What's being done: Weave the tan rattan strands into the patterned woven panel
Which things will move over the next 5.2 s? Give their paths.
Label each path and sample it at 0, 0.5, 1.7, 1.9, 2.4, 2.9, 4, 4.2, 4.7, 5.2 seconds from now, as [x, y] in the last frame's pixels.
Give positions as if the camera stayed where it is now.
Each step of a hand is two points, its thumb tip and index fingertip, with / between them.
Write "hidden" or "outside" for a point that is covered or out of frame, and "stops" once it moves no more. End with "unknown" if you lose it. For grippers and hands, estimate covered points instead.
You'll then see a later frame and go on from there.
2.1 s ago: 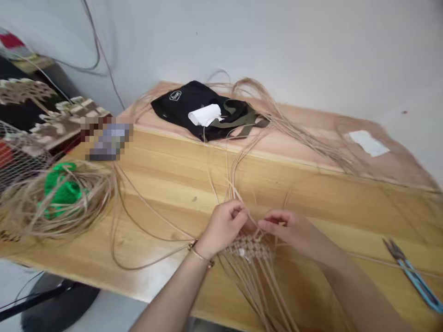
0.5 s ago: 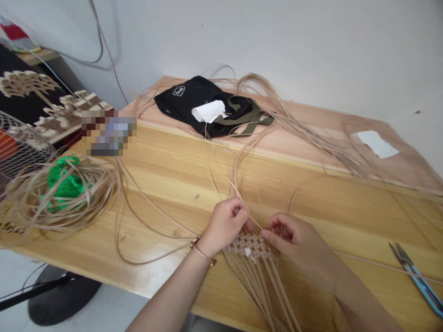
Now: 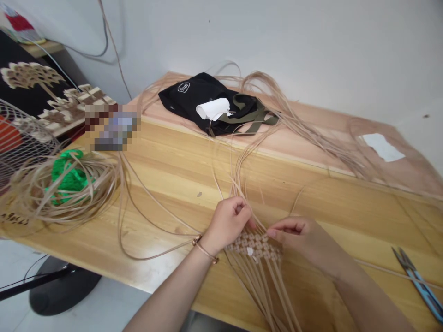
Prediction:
woven tan rattan panel with loose strands: [255, 246] [253, 247] [254, 250] [255, 250] [256, 250] [254, 248] [243, 243] [240, 245] [248, 248] [247, 248]
left hand: [248, 209]/[251, 219] [260, 209]/[260, 220] [266, 226]/[265, 234] [266, 227]/[265, 234] [265, 227]/[264, 234] [258, 224]/[255, 227] [257, 224]/[257, 226] [257, 224]/[258, 224] [257, 223]/[255, 224] [256, 222]/[252, 224]
right hand: [267, 232]/[265, 236] [264, 234]/[264, 240] [266, 237]/[267, 242] [265, 236]/[266, 245] [267, 234]/[267, 242] [268, 237]/[267, 248] [260, 236]/[266, 238] [260, 239]/[269, 239] [262, 239]/[266, 246] [263, 240]/[264, 246]

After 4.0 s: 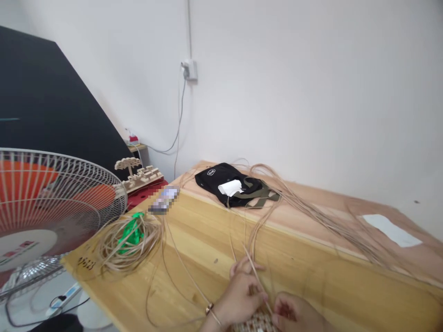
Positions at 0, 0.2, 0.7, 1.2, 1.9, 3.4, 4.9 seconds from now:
woven tan rattan panel with loose strands: [256, 325] [253, 326] [261, 329] [259, 328] outside [264, 329] [264, 325]
left hand: [268, 300]/[268, 301] [268, 299]/[269, 300] [268, 297]/[266, 299] [266, 295]/[263, 299] [257, 275]/[254, 286] [288, 311]/[283, 320] [288, 305]/[281, 306]
right hand: [273, 320]/[280, 323] [273, 321]/[281, 322] [273, 317]/[279, 329] [273, 317]/[276, 327] outside [369, 319]/[347, 298] outside

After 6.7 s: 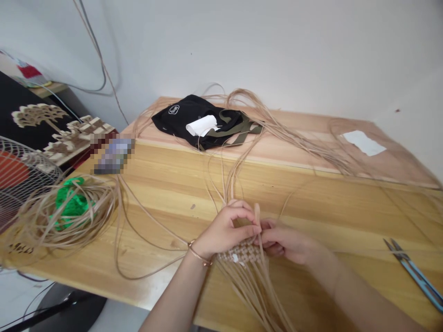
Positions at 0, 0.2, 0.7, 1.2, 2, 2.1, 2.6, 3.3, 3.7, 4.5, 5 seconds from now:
woven tan rattan panel with loose strands: [242, 253] [241, 252] [242, 255] [241, 253] [241, 255] [241, 255] [240, 255] [242, 255] [241, 257] [243, 260] [240, 262]
left hand: [263, 230]/[259, 232] [262, 230]/[259, 230] [263, 231]/[255, 237] [260, 229]/[250, 223] [255, 232]/[255, 208] [253, 231]/[257, 212] [252, 231]/[263, 222] [247, 231]/[262, 207] [254, 234]/[262, 208] [252, 231]/[260, 211] [257, 232]/[257, 205]
right hand: [255, 244]/[263, 238] [255, 236]/[260, 234] [265, 217]/[266, 214] [259, 213]/[266, 213] [257, 217]/[260, 215] [257, 215]/[261, 214] [252, 222]/[258, 217] [248, 221]/[251, 216] [252, 220]/[256, 216] [256, 231]/[258, 230] [254, 237]/[255, 238]

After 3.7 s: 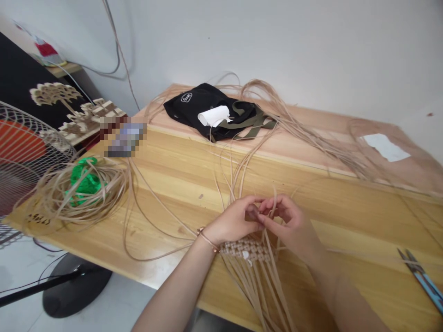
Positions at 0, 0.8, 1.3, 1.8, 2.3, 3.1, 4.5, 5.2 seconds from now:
woven tan rattan panel with loose strands: [248, 250] [249, 253] [246, 255] [246, 261] [249, 255] [248, 252] [247, 255] [246, 256]
left hand: [263, 229]/[273, 204] [261, 226]/[270, 207] [267, 227]/[268, 201] [263, 219]/[267, 207] [266, 236]/[262, 206] [272, 235]/[266, 228] [268, 237]/[266, 242] [271, 236]/[264, 238]
right hand: [263, 215]/[267, 211] [264, 227]/[266, 226] [263, 232]/[262, 233] [260, 239]/[264, 240] [262, 226]/[263, 235] [285, 223]/[279, 216] [268, 208]/[261, 207] [261, 214]/[263, 222]

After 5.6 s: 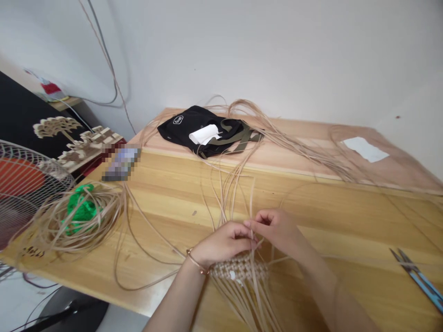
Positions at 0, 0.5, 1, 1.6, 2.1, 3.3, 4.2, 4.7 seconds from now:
left hand: [260, 245]/[256, 253] [256, 240]/[255, 249] [257, 239]/[256, 242] [261, 249]/[259, 246] [260, 246]/[256, 251] [259, 253]/[257, 256] [260, 249]/[254, 254] [259, 256]/[258, 259]
right hand: [247, 222]/[259, 234] [258, 247]/[247, 225] [256, 243]/[254, 248] [259, 245]/[262, 264] [262, 283]/[251, 259] [302, 290]/[289, 273] [276, 247]/[267, 245] [262, 249]/[256, 245]

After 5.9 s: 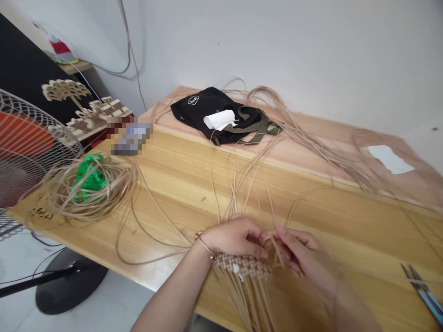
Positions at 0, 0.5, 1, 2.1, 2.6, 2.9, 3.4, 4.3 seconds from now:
left hand: [269, 260]/[256, 258] [267, 257]/[264, 260] [263, 254]/[257, 254] [264, 251]/[265, 254] [275, 243]/[270, 247] [271, 223]/[262, 238] [266, 221]/[263, 235] [264, 222]/[263, 236]
right hand: [273, 227]/[262, 239] [275, 178]/[263, 159] [260, 227]/[242, 203] [275, 237]/[263, 236] [270, 232]/[260, 230] [268, 235]/[257, 230] [274, 245]/[261, 237] [274, 244]/[273, 249]

